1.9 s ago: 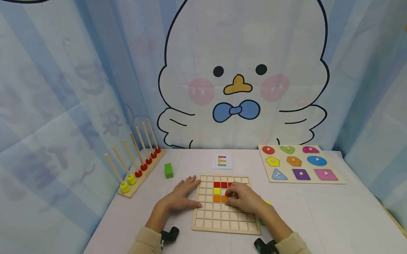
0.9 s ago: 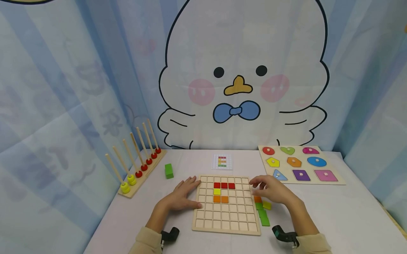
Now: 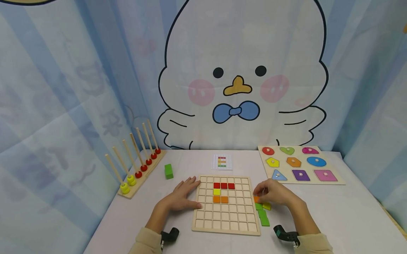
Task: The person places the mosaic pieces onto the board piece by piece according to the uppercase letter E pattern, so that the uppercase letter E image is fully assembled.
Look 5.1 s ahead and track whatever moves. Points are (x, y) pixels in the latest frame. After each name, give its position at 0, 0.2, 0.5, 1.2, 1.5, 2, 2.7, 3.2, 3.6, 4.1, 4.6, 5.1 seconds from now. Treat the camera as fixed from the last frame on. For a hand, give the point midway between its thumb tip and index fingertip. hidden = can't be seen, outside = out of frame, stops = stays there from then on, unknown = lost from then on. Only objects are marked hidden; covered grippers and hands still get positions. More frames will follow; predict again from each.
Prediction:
orange square tile: (257, 200) (258, 198) (257, 197) (254, 190) (247, 188) (235, 193) (233, 198) stops
right hand: (255, 197) (255, 197) (255, 196) (252, 187) (246, 186) (235, 192) (233, 198) (233, 199) (233, 200) (238, 191) (246, 186) (256, 192)

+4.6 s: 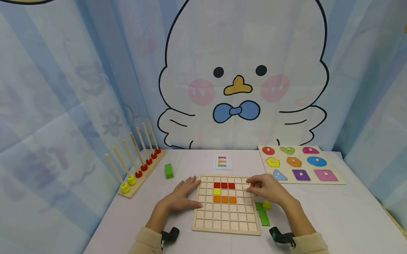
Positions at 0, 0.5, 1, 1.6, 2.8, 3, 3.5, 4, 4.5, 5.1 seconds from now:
yellow square tile: (267, 205) (267, 205) (265, 204) (265, 199) (240, 192) (236, 193) (226, 198) (221, 202) (218, 205) (217, 206)
right hand: (246, 186) (256, 192) (264, 204) (263, 198) (240, 193) (236, 194) (226, 199) (221, 202) (218, 205) (218, 207)

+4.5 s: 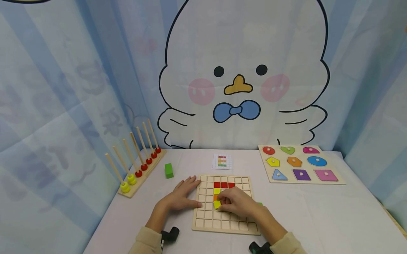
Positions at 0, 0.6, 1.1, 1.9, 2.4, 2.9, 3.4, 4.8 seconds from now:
right hand: (218, 204) (218, 206) (218, 207) (232, 192) (248, 187) (256, 190) (258, 200) (258, 201)

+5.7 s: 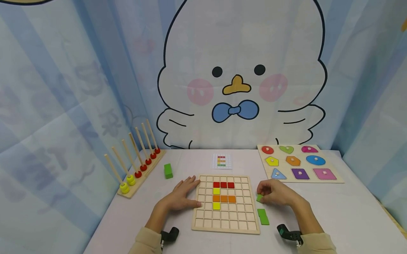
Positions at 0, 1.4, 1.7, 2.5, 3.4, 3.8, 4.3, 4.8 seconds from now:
green square tile: (259, 198) (239, 183) (233, 188) (223, 201) (216, 213) stops
right hand: (258, 196) (240, 183) (234, 188) (224, 201) (218, 212) (218, 214) (218, 212) (221, 207)

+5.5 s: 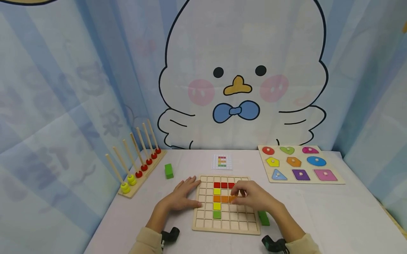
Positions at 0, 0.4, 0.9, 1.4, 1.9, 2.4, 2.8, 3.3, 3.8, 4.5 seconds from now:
green square tile: (262, 214) (262, 214) (262, 214) (262, 213) (262, 213) (262, 209) (263, 208) (263, 204) (260, 196) (249, 188)
right hand: (232, 198) (249, 193) (259, 203) (261, 209) (261, 211) (261, 207) (262, 206) (262, 203) (258, 191) (250, 186)

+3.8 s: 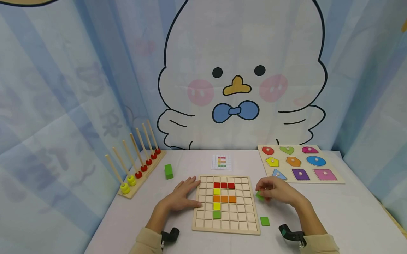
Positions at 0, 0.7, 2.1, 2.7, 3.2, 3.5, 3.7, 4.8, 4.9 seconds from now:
green square tile: (260, 196) (249, 188) (228, 204) (225, 212) (224, 214) stops
right hand: (258, 191) (249, 186) (229, 204) (227, 212) (227, 214) (227, 215) (227, 215) (250, 196) (254, 197)

